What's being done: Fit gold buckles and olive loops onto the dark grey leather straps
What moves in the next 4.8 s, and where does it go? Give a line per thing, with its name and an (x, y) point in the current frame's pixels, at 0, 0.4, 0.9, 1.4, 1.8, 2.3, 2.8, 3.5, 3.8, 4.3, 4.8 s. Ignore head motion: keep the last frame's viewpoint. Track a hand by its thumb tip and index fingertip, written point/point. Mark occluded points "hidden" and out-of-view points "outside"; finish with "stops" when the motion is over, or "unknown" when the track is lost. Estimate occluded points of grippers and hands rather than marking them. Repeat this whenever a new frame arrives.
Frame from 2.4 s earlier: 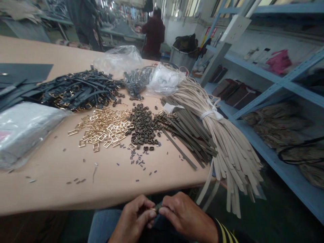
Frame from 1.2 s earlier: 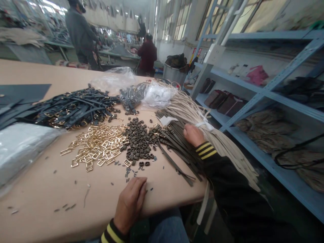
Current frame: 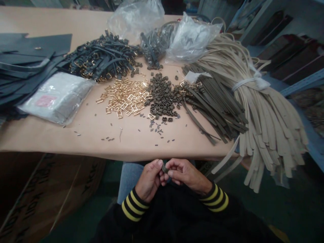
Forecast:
dark olive-grey leather strap: (165, 169) (167, 173) (171, 172) (222, 156) (168, 170) (164, 168) (164, 163) (160, 165) (158, 166) (165, 163) (161, 167)
left hand: (164, 161)/(163, 171) (156, 158)/(154, 169) (124, 153)/(122, 163) (170, 177)/(171, 172) (165, 160)/(161, 167) (162, 162)/(163, 167) (163, 167)/(166, 167) (154, 159)/(155, 162) (153, 159)/(154, 166) (148, 156)/(149, 166) (151, 157)/(152, 170)
right hand: (167, 172)/(166, 172) (172, 175)/(171, 176) (204, 183)/(198, 183) (223, 138)/(226, 142) (169, 173)/(170, 174) (165, 170)/(166, 170) (165, 167)/(165, 167) (162, 167)/(161, 168) (160, 168)/(160, 168) (175, 167)/(176, 173) (165, 170)/(164, 176)

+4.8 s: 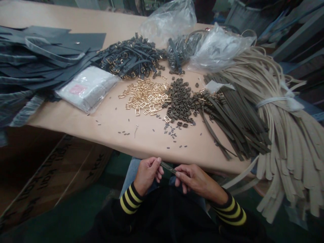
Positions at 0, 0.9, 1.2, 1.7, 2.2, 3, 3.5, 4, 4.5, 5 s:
dark olive-grey leather strap: (170, 169) (187, 144) (188, 140) (194, 138) (188, 151) (183, 153) (188, 142) (194, 142) (199, 150) (196, 156)
gold buckle: (167, 119) (167, 119) (167, 119) (167, 119) (167, 119) (167, 119) (167, 116) (171, 122) (191, 152) (188, 156)
olive loop: (180, 124) (180, 124) (181, 122) (184, 127) (183, 146) (182, 153) (188, 153) (194, 153) (200, 154) (198, 160)
left hand: (163, 158)/(162, 170) (170, 121)/(171, 122) (180, 124)/(181, 126) (183, 128)/(184, 130) (185, 148)/(180, 150) (184, 148)/(180, 154) (167, 117)/(167, 117) (174, 122)/(170, 123) (197, 154)/(190, 157) (190, 154)/(186, 158)
right hand: (174, 173)/(172, 179) (186, 143)/(185, 154) (188, 140)/(187, 151) (194, 140)/(193, 149) (191, 153)/(191, 164) (184, 155)/(184, 161) (189, 144)/(187, 148) (190, 145)/(188, 148) (192, 153)/(187, 158) (190, 161)/(185, 163)

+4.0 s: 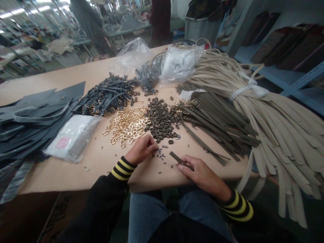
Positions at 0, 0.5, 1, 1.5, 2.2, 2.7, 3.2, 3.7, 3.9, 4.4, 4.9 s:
dark olive-grey leather strap: (181, 161) (186, 171) (186, 178) (183, 187) (186, 191) (189, 191) (186, 204) (181, 203) (181, 203) (182, 202) (177, 200)
gold buckle: (155, 146) (177, 178) (178, 182) (180, 194) (180, 198) (183, 206) (177, 200) (185, 207) (184, 204) (186, 204) (185, 207)
olive loop: (183, 176) (189, 175) (190, 183) (188, 191) (192, 196) (195, 196) hidden hidden hidden hidden hidden
left hand: (158, 146)/(154, 147) (181, 180)/(178, 184) (176, 181)/(176, 185) (185, 198)/(179, 199) (183, 198)/(179, 199) (182, 203)/(179, 205) (176, 197)/(174, 199) (185, 203)/(181, 205) (184, 202)/(180, 203) (179, 203)/(181, 205) (175, 196)/(174, 200)
right hand: (178, 166)/(178, 169) (179, 178)/(177, 184) (180, 187)/(178, 190) (181, 196)/(184, 203) (181, 202)/(189, 206) (183, 200)/(186, 200) (188, 204)/(191, 211) (187, 206)/(185, 200) (185, 208)/(181, 200) (187, 204)/(185, 205) (187, 206)/(185, 208)

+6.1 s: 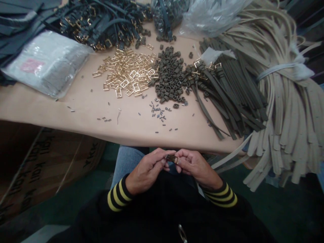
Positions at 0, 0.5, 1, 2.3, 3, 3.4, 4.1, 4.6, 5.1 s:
dark olive-grey leather strap: (171, 159) (169, 168) (169, 168) (174, 172) (168, 166) (169, 141) (181, 123) (197, 128) (190, 129)
gold buckle: (176, 160) (170, 168) (169, 166) (167, 171) (159, 164) (158, 140) (152, 136) (159, 147) (161, 149)
olive loop: hidden hidden hidden hidden (168, 168) (167, 153) (167, 129) (169, 140) (169, 142)
olive loop: (176, 106) (176, 106) (176, 106) (176, 106) (176, 106) (176, 106) (173, 102) (172, 145) (168, 149)
left hand: (168, 161)/(177, 157) (169, 168)/(168, 169) (171, 171)/(165, 167) (170, 176)/(164, 169) (168, 167)/(166, 167) (166, 142)/(164, 146) (160, 134)/(158, 142) (164, 145)/(162, 150) (167, 149)/(165, 153)
right hand: (173, 159)/(174, 162) (169, 168)/(171, 170) (168, 166)/(171, 168) (170, 173)/(171, 174) (175, 169)/(171, 169) (170, 142)/(167, 142) (176, 103)/(175, 103) (170, 146)/(175, 144) (170, 149)/(173, 150)

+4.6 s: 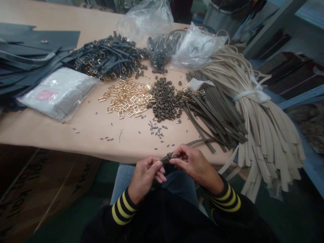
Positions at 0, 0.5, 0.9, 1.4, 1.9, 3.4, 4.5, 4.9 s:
dark olive-grey leather strap: (191, 144) (186, 144) (184, 143) (182, 142) (181, 140) (169, 163) (172, 170) (172, 171)
gold buckle: (159, 163) (161, 165) (162, 165) (161, 165) (161, 161) (155, 167) (153, 173) (158, 173)
olive loop: (169, 156) (168, 158) (167, 158) (166, 157) (166, 149) hidden hidden hidden
left hand: (164, 161)/(162, 166) (167, 164)/(165, 168) (165, 164)/(165, 169) (166, 167)/(165, 158) (166, 166)/(166, 159) (164, 165)/(162, 167) (163, 170)/(163, 173) (165, 171)/(166, 175)
right hand: (170, 161)/(174, 159) (170, 164)/(173, 165) (170, 163)/(172, 167) (169, 165)/(165, 165) (168, 162)/(170, 162) (170, 169)/(172, 171) (175, 175)/(176, 172) (174, 176)/(178, 186)

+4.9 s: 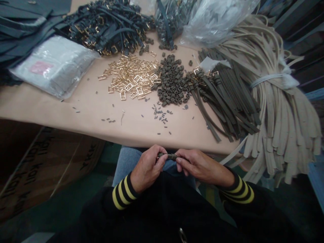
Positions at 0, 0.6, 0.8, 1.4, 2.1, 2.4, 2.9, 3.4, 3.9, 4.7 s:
dark olive-grey leather strap: (172, 157) (168, 159) (174, 151) (204, 115) (204, 115) (204, 115) hidden hidden hidden hidden
dark olive-grey leather strap: hidden hidden hidden hidden (249, 84) (175, 143) (164, 156) (162, 160) (179, 147) (164, 157)
left hand: (167, 156)/(167, 159) (168, 151)/(169, 158) (175, 142)/(175, 145) (175, 120)/(176, 120) (174, 119)/(173, 113) (158, 121)/(160, 128) (163, 147)/(170, 149) (126, 135)/(134, 140) (137, 144)/(140, 150) (166, 147)/(162, 156)
right hand: (176, 160)/(179, 170) (172, 160)/(176, 168) (175, 148)/(174, 156) (222, 81)/(221, 83) (246, 90)/(242, 96) (192, 155)/(194, 162) (165, 160)/(165, 160) (183, 174)/(182, 173) (226, 152)/(217, 155) (167, 160)/(168, 161)

